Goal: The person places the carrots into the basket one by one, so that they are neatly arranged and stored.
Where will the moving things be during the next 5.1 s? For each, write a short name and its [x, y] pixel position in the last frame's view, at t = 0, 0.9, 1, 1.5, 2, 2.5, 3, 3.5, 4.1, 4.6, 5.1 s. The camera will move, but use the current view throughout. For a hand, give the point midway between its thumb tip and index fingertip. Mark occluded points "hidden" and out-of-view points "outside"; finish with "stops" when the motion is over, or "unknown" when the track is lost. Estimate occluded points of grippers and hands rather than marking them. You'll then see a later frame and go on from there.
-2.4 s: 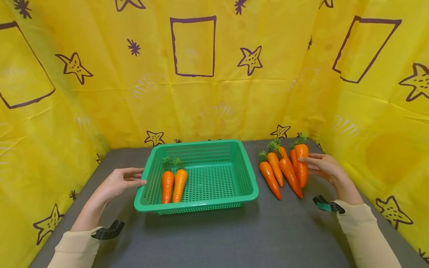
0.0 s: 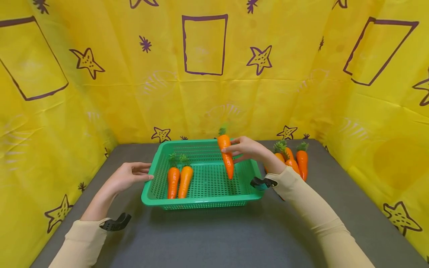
orange toy carrot: [227, 155] [205, 167] [203, 170] [202, 177] [200, 179] stops
right hand: [223, 148] [199, 166] [198, 168] [196, 174] unknown

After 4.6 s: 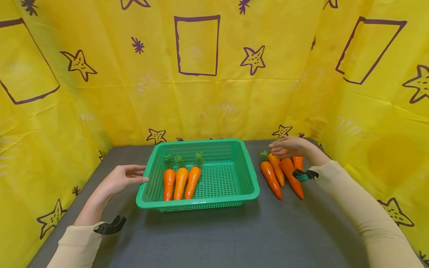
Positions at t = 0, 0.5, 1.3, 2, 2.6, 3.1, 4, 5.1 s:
orange toy carrot: [298, 163] [298, 163] [298, 163] [297, 163] [297, 163] [298, 163] [303, 159] [284, 154]
right hand: [270, 147] [287, 150] [301, 161] [302, 164] [298, 167] [297, 166] [303, 159] [286, 155]

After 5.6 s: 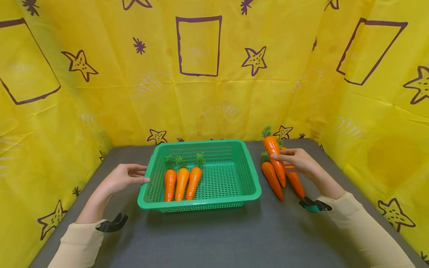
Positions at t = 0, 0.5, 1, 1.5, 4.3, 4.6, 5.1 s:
orange toy carrot: [275, 155] [261, 154] [245, 155] [231, 156] [207, 179] stops
right hand: [275, 154] [260, 154] [243, 154] [228, 157] [295, 175] [286, 165] [285, 164]

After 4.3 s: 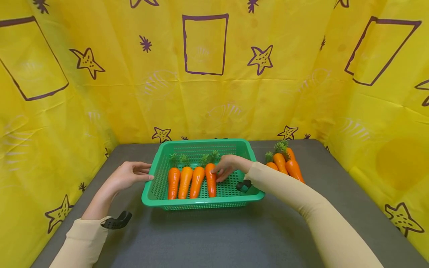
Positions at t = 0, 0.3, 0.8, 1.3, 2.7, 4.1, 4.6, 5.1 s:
orange toy carrot: [295, 172] [295, 172] [295, 172] [295, 172] [295, 172] [295, 172] [295, 172] [302, 178]
right hand: [301, 176] [292, 166] [291, 165] [216, 166] [259, 156] [304, 175] [301, 179] [299, 183]

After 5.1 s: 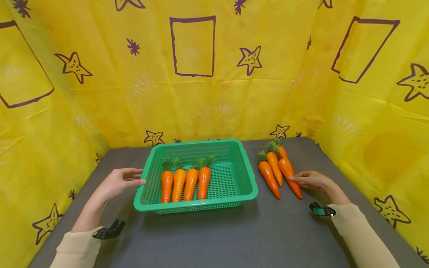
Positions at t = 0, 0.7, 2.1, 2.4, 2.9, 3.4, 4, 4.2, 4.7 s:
orange toy carrot: [290, 176] [289, 177] [285, 159] [279, 154] [266, 150] [252, 150] [236, 151] [230, 154] [220, 157]
right hand: [291, 180] [291, 180] [288, 162] [281, 157] [266, 152] [251, 153] [234, 155] [228, 157] [217, 160]

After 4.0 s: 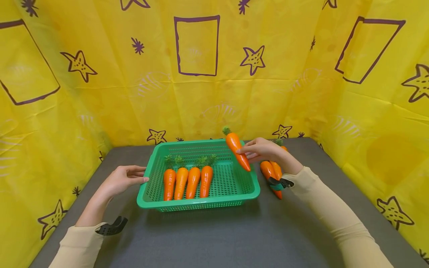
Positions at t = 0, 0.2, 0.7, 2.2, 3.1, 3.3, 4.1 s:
orange toy carrot: [238, 150] [232, 153] [222, 156] [219, 178] stops
right hand: [236, 154] [231, 156] [220, 159] [218, 178] [227, 161] [231, 157] [256, 148]

